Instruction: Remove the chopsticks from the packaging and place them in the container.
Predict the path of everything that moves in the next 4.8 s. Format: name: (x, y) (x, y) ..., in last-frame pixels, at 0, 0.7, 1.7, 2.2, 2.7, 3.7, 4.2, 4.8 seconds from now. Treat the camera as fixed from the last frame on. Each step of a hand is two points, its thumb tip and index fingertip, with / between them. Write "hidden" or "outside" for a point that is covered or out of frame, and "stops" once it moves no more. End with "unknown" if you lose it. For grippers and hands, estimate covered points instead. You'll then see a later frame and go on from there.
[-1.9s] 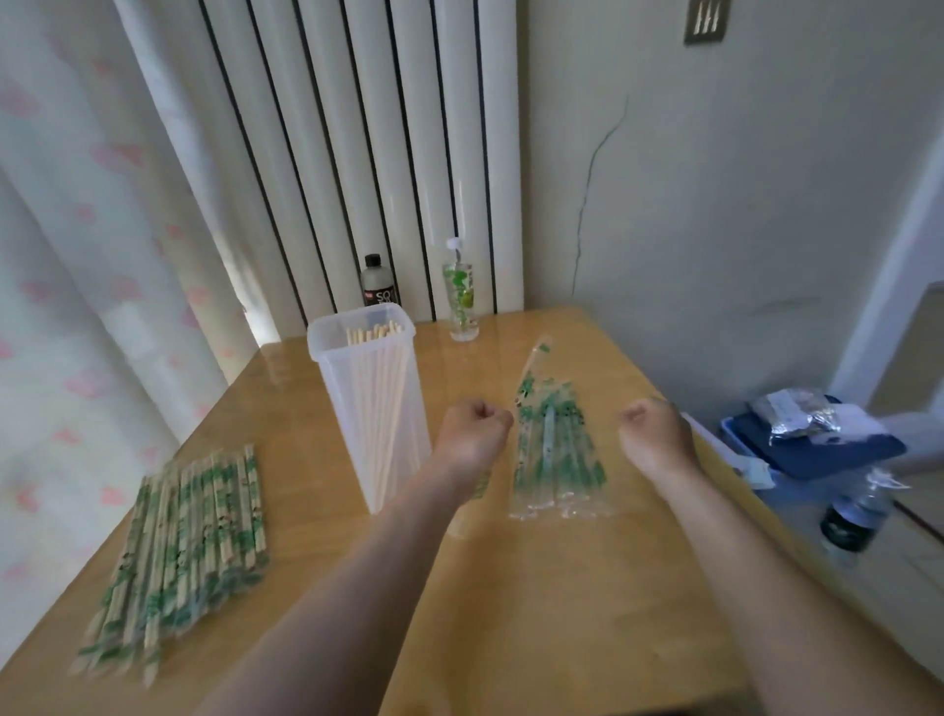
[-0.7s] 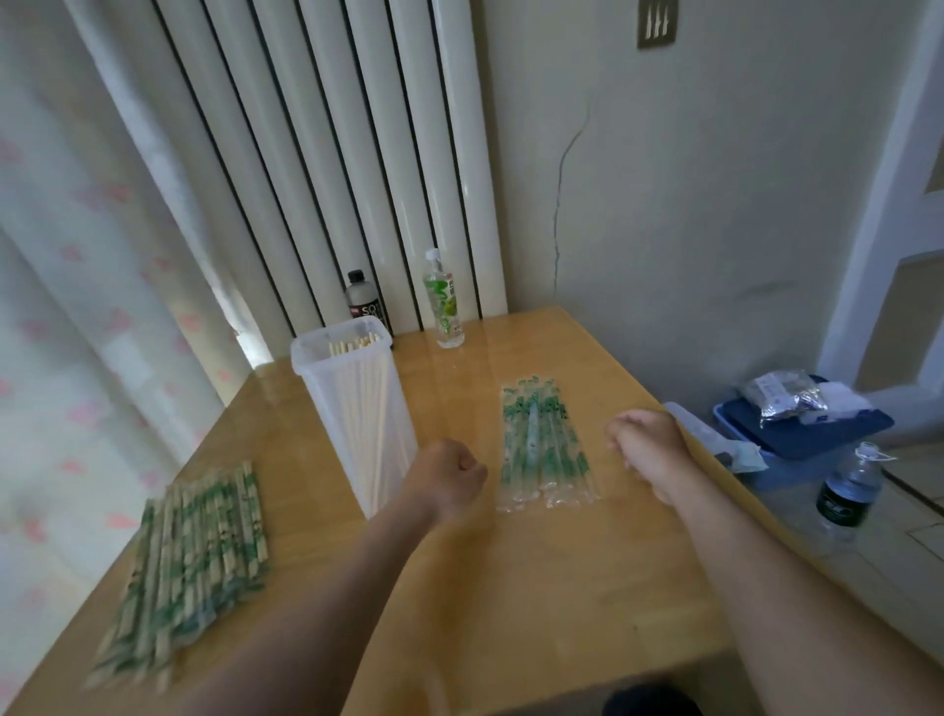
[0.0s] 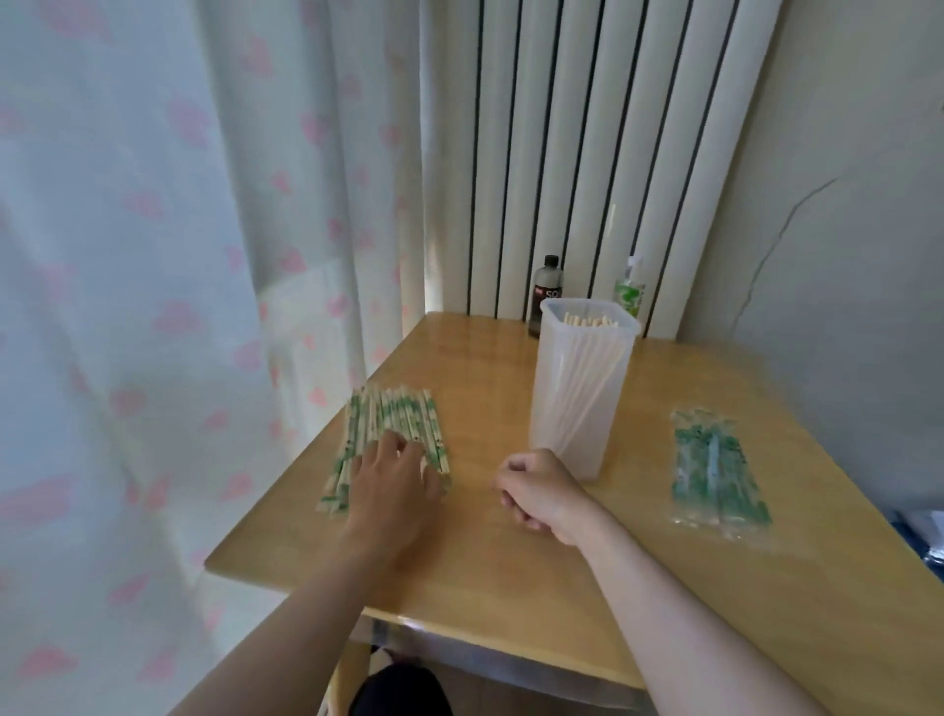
pair of wooden chopsticks: hidden (436, 428) (437, 429) (446, 428) (440, 437) (538, 420) (598, 411) (646, 398)
clear green-printed chopstick wrapper: hidden (438, 433) (439, 433) (448, 433) (444, 441) (544, 418) (595, 414) (601, 412)
left hand: (424, 476)/(414, 471) (424, 484)/(409, 478) (424, 479)/(410, 474) (423, 478)/(407, 476) (424, 477)/(406, 474) (525, 429)/(521, 429) (583, 414)/(581, 428) (583, 410)/(582, 422)
right hand: (500, 483)/(500, 490) (449, 465)/(453, 467) (446, 461)/(459, 469) (451, 453)/(461, 471) (463, 454)/(466, 460) (625, 410)/(579, 399) (613, 389)/(598, 396) (651, 387)/(636, 389)

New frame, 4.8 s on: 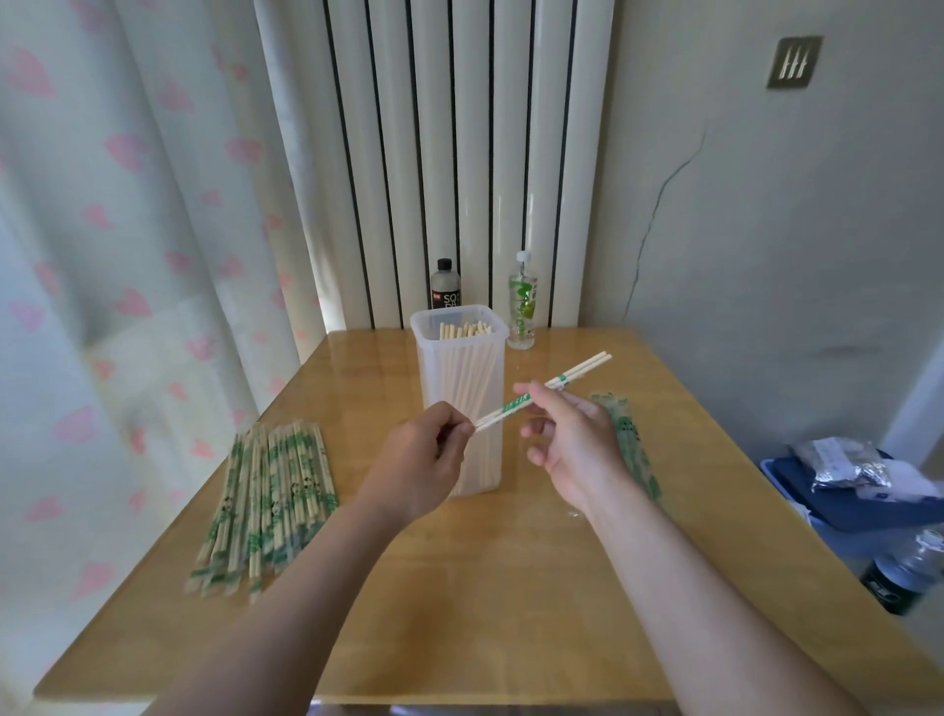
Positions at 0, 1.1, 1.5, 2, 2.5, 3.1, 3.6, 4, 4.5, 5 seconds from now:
pair of wooden chopsticks: (522, 402) (511, 411) (531, 285) hidden hidden hidden hidden hidden hidden hidden
clear green-printed chopstick wrapper: (481, 424) (357, 348) (365, 330) (374, 346) (520, 384) (581, 437) (576, 454) (580, 456) hidden hidden
left hand: (462, 424)/(463, 437) (363, 354)/(358, 367) (368, 336)/(378, 350) (378, 354)/(390, 364) (515, 391)/(528, 405) (584, 424)/(581, 429) (593, 425)/(580, 428) (582, 417)/(578, 432) (528, 471)/(531, 488) (325, 515)/(320, 507)
right hand: (526, 390)/(512, 394) (584, 374)/(571, 381) (604, 255)/(589, 265) (485, 293)/(487, 302) (543, 344)/(535, 361) (690, 465)/(682, 473) (676, 469)/(677, 479) (678, 471)/(678, 478) (583, 467)/(582, 487) (381, 509)/(372, 531)

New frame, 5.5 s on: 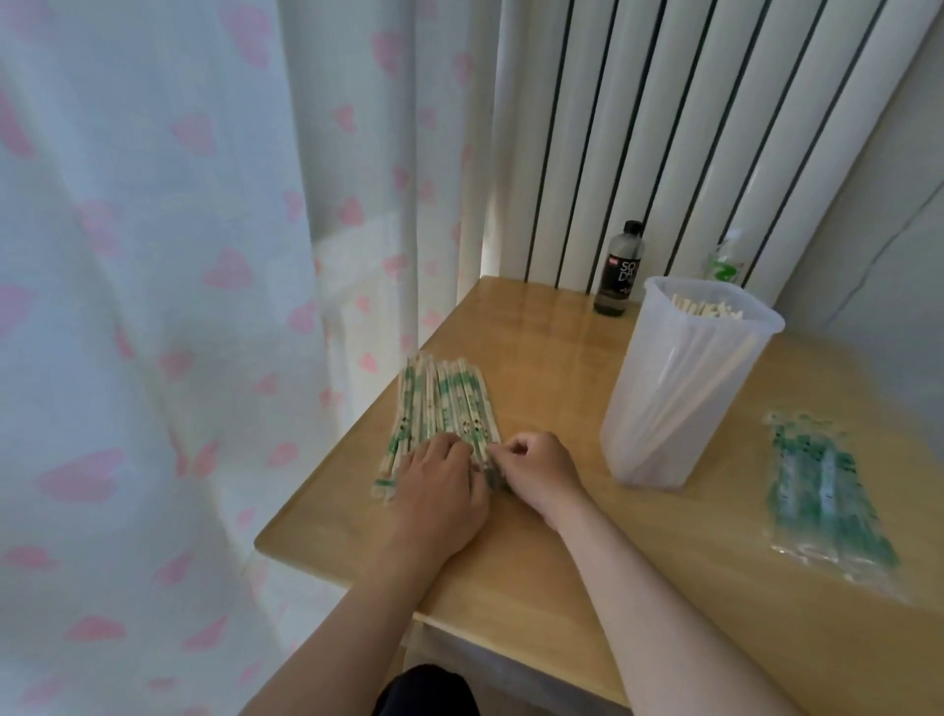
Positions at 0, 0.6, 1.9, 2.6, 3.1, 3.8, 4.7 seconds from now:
pair of wooden chopsticks: (488, 416) (492, 423) (524, 445) (734, 464) stops
clear green-printed chopstick wrapper: (490, 421) (494, 429) (531, 448) (732, 468) (729, 471) (704, 469) (672, 456)
left hand: (472, 466)/(468, 463) (467, 470)/(467, 471) (582, 465)/(572, 457) (735, 467)/(717, 503) (721, 470)/(709, 501) (700, 468)/(697, 497) (705, 456)/(705, 468)
right hand: (487, 441)/(501, 470) (504, 454)/(511, 465) (614, 469)/(612, 474) (787, 432)/(805, 449) (812, 430)/(825, 447) (751, 441)/(778, 471) (831, 452)/(804, 455)

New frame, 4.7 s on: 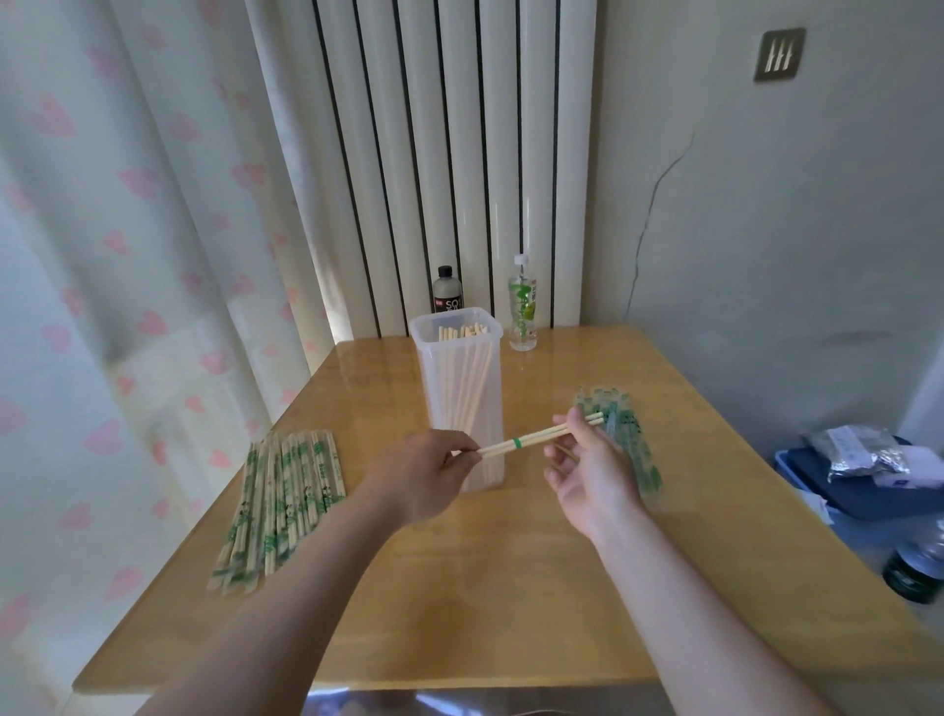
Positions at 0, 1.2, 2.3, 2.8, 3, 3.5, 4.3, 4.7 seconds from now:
clear green-printed chopstick wrapper: (454, 456) (364, 370) (582, 417) (582, 446) (583, 449) hidden hidden hidden
left hand: (473, 448)/(481, 457) (363, 360)/(379, 370) (575, 418)/(577, 432) (582, 423)/(584, 435) (586, 417)/(581, 433) (543, 473)/(541, 490) (297, 522)/(295, 515) (301, 521)/(302, 515)
right hand: (563, 415)/(550, 423) (469, 298)/(483, 317) (683, 446)/(676, 453) (677, 458)/(677, 465) (677, 459)/(677, 462) (681, 466)/(675, 468) (376, 505)/(365, 518) (329, 516)/(351, 515)

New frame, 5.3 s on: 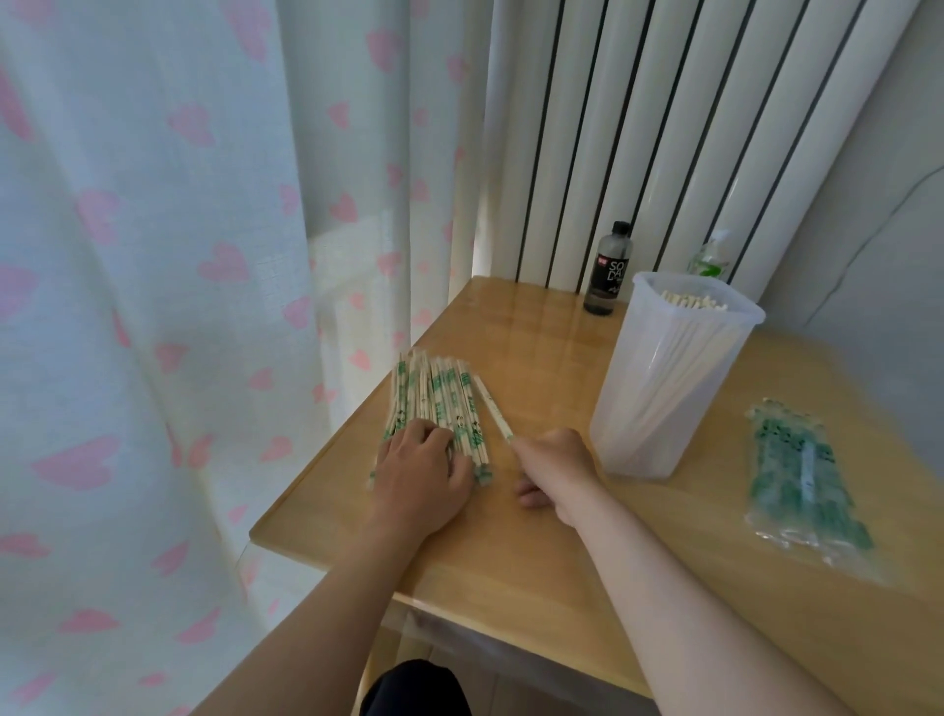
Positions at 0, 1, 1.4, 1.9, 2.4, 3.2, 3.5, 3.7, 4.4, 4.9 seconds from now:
pair of wooden chopsticks: (500, 421) (697, 451) (735, 464) (740, 455) (758, 454) (771, 456) (795, 460) (787, 483) (846, 261) hidden
clear green-printed chopstick wrapper: (503, 425) (697, 451) (732, 465) (736, 456) (731, 457) (726, 460) (679, 443) (616, 351) (613, 283) (625, 317)
left hand: (459, 450)/(453, 444) (686, 451)/(671, 472) (722, 464)/(717, 490) (726, 454)/(725, 483) (724, 454)/(723, 484) (713, 455)/(710, 484) (669, 435)/(667, 464) (645, 353)/(647, 381) (616, 275)/(621, 292) (622, 317)/(637, 334)
right hand: (521, 445)/(517, 463) (756, 431)/(733, 423) (792, 440)/(769, 435) (795, 437)/(781, 430) (793, 440)/(779, 436) (789, 445)/(768, 443) (886, 458)/(849, 452) (884, 477)/(851, 476) outside/(930, 245) (764, 264)/(754, 272)

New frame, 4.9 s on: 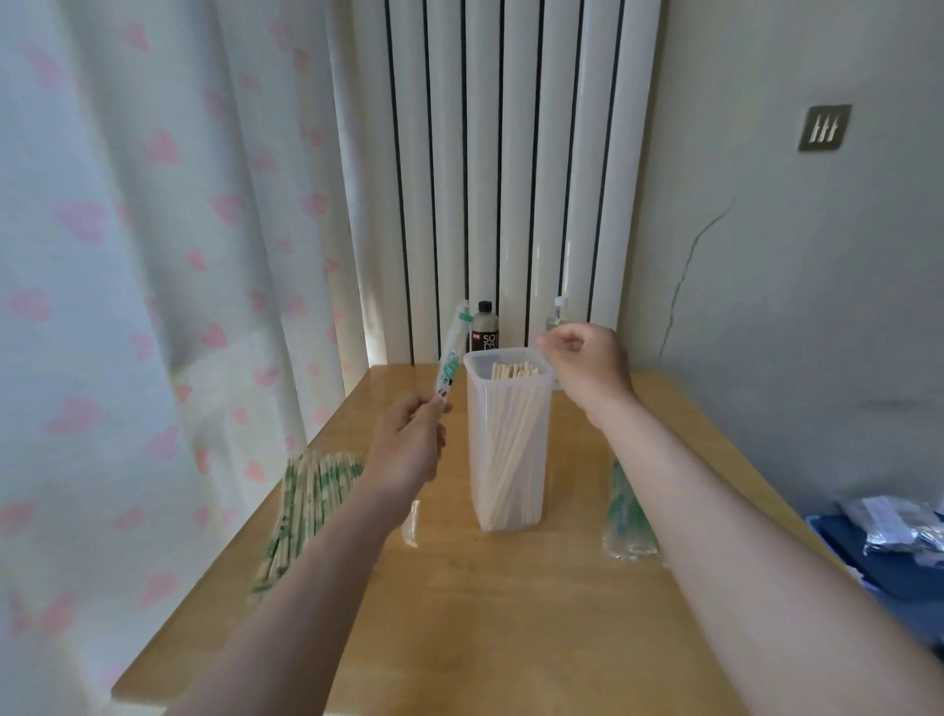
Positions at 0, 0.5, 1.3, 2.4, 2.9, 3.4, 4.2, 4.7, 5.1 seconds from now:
clear green-printed chopstick wrapper: (440, 397) (580, 449) (628, 488) hidden hidden hidden hidden hidden hidden
pair of chopsticks in green-printed wrapper: hidden hidden hidden hidden (360, 509) (350, 504) (387, 496) (387, 503) (430, 501)
left hand: (437, 398)/(453, 409) (574, 452)/(587, 470) (637, 467)/(636, 471) (455, 522)/(456, 540) (342, 547)/(332, 524) (348, 554)/(354, 530) (345, 555)/(351, 543) (345, 556)/(344, 535) (429, 501)/(425, 501)
right hand: (544, 335)/(544, 340) (607, 377)/(603, 392) (726, 523)/(726, 531) (645, 520)/(656, 544) (408, 534)/(398, 547) (358, 544)/(381, 547) (416, 534)/(414, 535) (421, 537)/(419, 535) (494, 512)/(493, 504)

